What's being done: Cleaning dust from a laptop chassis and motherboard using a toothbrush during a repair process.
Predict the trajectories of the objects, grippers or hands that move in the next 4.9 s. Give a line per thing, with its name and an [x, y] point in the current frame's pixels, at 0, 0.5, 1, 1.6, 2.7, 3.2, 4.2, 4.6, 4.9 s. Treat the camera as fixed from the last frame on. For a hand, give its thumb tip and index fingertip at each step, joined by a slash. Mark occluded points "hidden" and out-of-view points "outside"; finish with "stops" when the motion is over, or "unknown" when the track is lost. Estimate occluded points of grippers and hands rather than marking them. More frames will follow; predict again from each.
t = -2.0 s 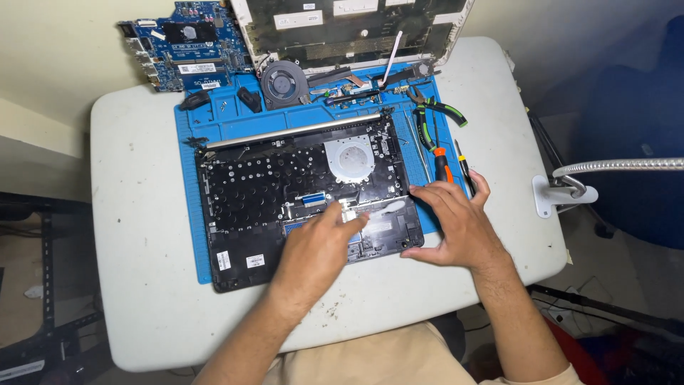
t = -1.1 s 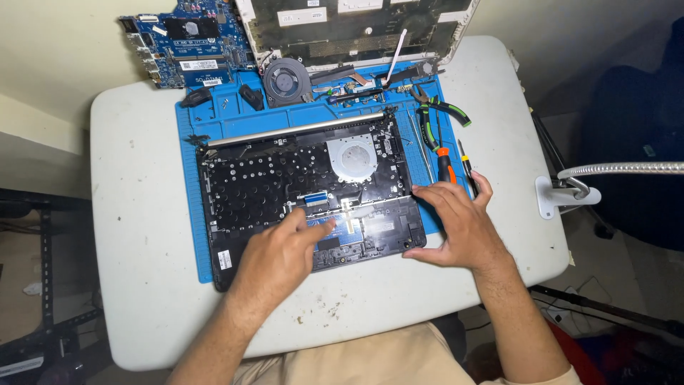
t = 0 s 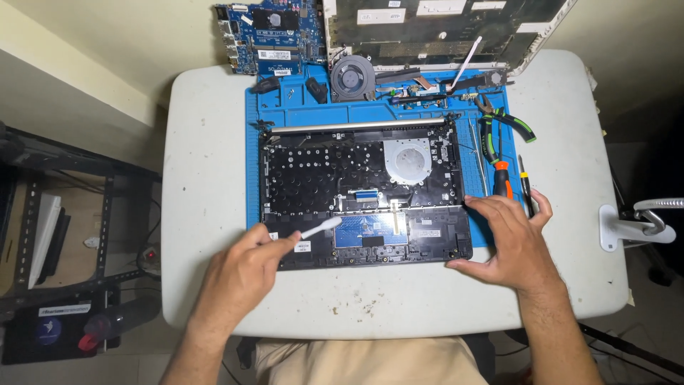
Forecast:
white and black toothbrush: [300, 235] [259, 231] [268, 227] [276, 220] [263, 258] [284, 256] [281, 198] [251, 186] [282, 205]
left hand: [278, 251]/[296, 235] [233, 247]/[251, 233] [242, 241]/[262, 229] [249, 228]/[269, 218] [244, 266]/[261, 256] [264, 263]/[282, 252] [266, 212]/[278, 198] [237, 203]/[245, 191] [264, 216]/[277, 204]

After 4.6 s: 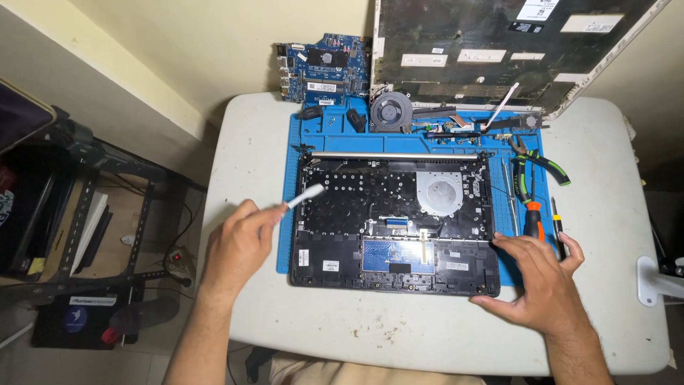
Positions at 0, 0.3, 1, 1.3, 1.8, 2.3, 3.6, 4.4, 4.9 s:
white and black toothbrush: [289, 205] [317, 225] [343, 182] [342, 179] [352, 188] [395, 210] [367, 196] stops
blue laptop motherboard: [329, 73] [329, 73] [329, 73] [329, 73] [329, 73] [329, 73] [322, 69] [315, 75] [284, 70]
left hand: [274, 220]/[283, 209] [299, 235]/[312, 224] [343, 208]/[331, 187] [345, 209]/[333, 190] [342, 218]/[339, 187] [373, 213]/[387, 205] [359, 203]/[360, 192] [360, 204]/[360, 186] [355, 204]/[357, 191]
right hand: [472, 303]/[496, 245] [470, 303]/[495, 244] [471, 303]/[495, 243] [471, 302]/[495, 242] [470, 302]/[496, 241] [466, 310]/[493, 243] [332, 86]/[345, 31] [332, 48]/[334, 35] [298, 47]/[305, 43]

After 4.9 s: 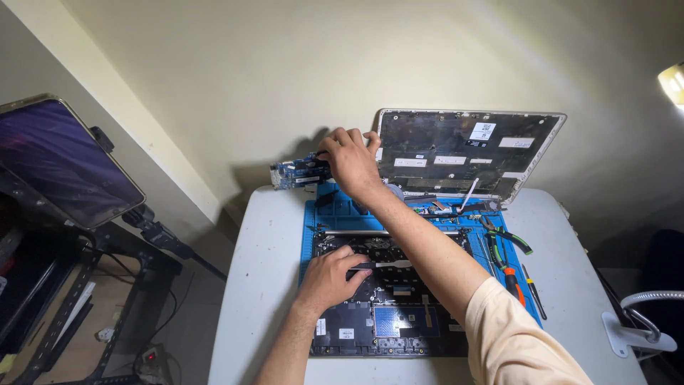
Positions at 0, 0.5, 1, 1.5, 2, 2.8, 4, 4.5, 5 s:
white and black toothbrush: [375, 265] [373, 265] [369, 263] [373, 251] [404, 270] [399, 266] [412, 281] [412, 275] [403, 286]
blue laptop motherboard: [310, 170] [273, 115] [430, 238] [436, 260] [428, 278] [423, 280] [432, 272] stops
left hand: [366, 273]/[367, 263] [368, 270]/[368, 261] [366, 274]/[367, 260] [357, 268]/[362, 238] [383, 304]/[402, 276] [377, 296]/[399, 269] [386, 306]/[411, 282] [388, 297]/[412, 277] [379, 307]/[405, 287]
right hand: [322, 155]/[327, 153] [322, 99]/[324, 94] [468, 238]/[447, 229] [433, 282]/[447, 255] [417, 300]/[434, 276] [415, 304]/[429, 274] [417, 292]/[429, 275] [419, 294]/[434, 275] [422, 293]/[440, 274]

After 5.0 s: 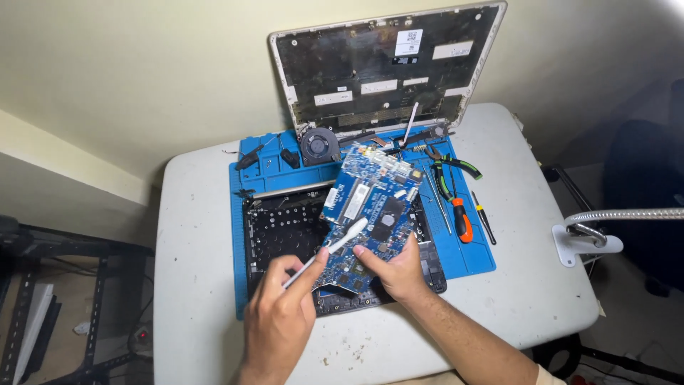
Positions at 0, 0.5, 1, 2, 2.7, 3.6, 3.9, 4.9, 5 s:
white and black toothbrush: [326, 251] [313, 233] [313, 253] [301, 253] [303, 246] [314, 256] [306, 261] [299, 263] [311, 266]
blue laptop motherboard: [367, 221] [347, 239] [355, 229] [351, 240] [360, 233] [364, 224] [357, 232] [356, 237] [349, 240]
left hand: [303, 278]/[326, 252] [287, 259]/[310, 235] [280, 275]/[310, 255] [269, 264]/[298, 251] [275, 267]/[298, 243] [278, 272]/[309, 255] [254, 275]/[301, 259] [247, 284]/[292, 261] [265, 284]/[306, 263]
right hand: [359, 248]/[378, 223] [346, 265]/[361, 231] [356, 254]/[372, 226] [356, 265]/[362, 222] [367, 257]/[371, 216] [365, 245]/[375, 216] [364, 255]/[368, 236] [364, 260]/[366, 234] [359, 264]/[360, 242]

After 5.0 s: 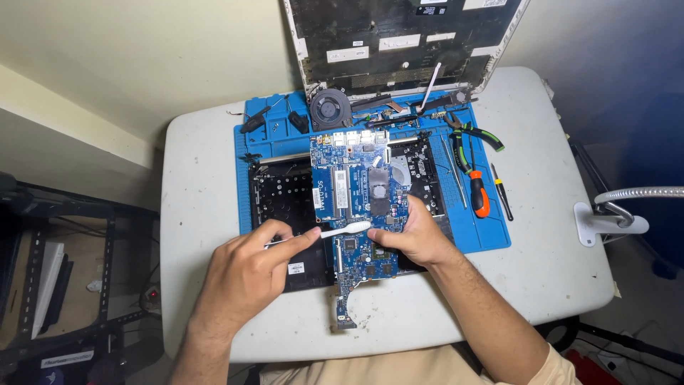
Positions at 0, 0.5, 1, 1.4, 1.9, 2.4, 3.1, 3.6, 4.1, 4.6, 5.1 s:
white and black toothbrush: [321, 234] [297, 228] [308, 259] [310, 272] [280, 251] [296, 248] [308, 235] [307, 232] [317, 229] [320, 228] [323, 226]
blue laptop motherboard: [359, 210] [366, 200] [377, 188] [377, 193] [396, 179] [403, 172] [411, 169] [410, 169] [410, 168] [399, 174] [408, 171]
left hand: [272, 251]/[316, 231] [257, 247]/[290, 227] [259, 279]/[303, 258] [257, 288]/[303, 271] [259, 275]/[274, 251] [282, 278]/[293, 248] [281, 268]/[305, 238] [277, 262]/[302, 237] [285, 259]/[312, 233] [288, 258]/[315, 230] [291, 255]/[317, 228]
right hand: [369, 234]/[371, 211] [371, 223]/[377, 195] [389, 206]/[388, 180] [449, 211]/[369, 176] [387, 203]/[400, 170] [392, 198]/[407, 167] [396, 196]/[414, 167] [397, 196]/[415, 166] [398, 196]/[417, 165] [387, 202]/[402, 172] [394, 197]/[411, 168]

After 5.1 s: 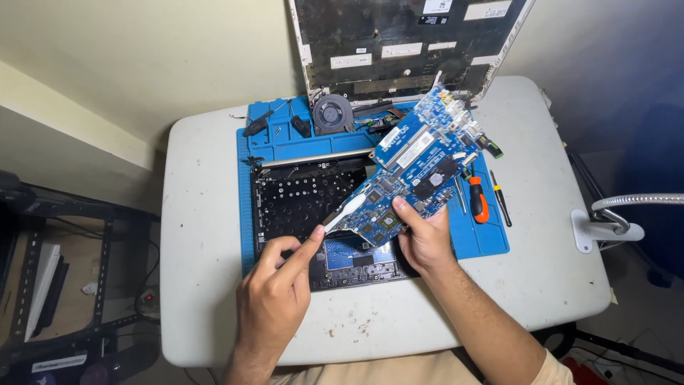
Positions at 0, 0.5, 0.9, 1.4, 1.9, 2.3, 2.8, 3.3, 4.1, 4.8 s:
white and black toothbrush: [325, 229] [330, 227] [327, 227] [343, 254] [309, 235] [287, 249] [273, 263] [283, 248] [289, 244] [314, 240]
blue laptop motherboard: [409, 175] [399, 181] [406, 176] [418, 170] [422, 169] [420, 169] [427, 167] [424, 169] [429, 168] [388, 189]
left hand: [293, 257]/[319, 230] [304, 244]/[325, 229] [295, 248]/[322, 229] [315, 273]/[339, 253] [277, 261]/[304, 238] [260, 269]/[284, 250] [251, 282]/[266, 264] [268, 266]/[277, 249] [261, 266]/[284, 247] [292, 263]/[310, 241]
right hand: [395, 201]/[412, 173] [386, 210]/[395, 184] [392, 203]/[404, 178] [404, 193]/[419, 171] [407, 193]/[422, 169] [406, 193]/[421, 168] [419, 187]/[435, 164] [414, 190]/[428, 167] [415, 191]/[430, 166] [381, 218]/[391, 187]

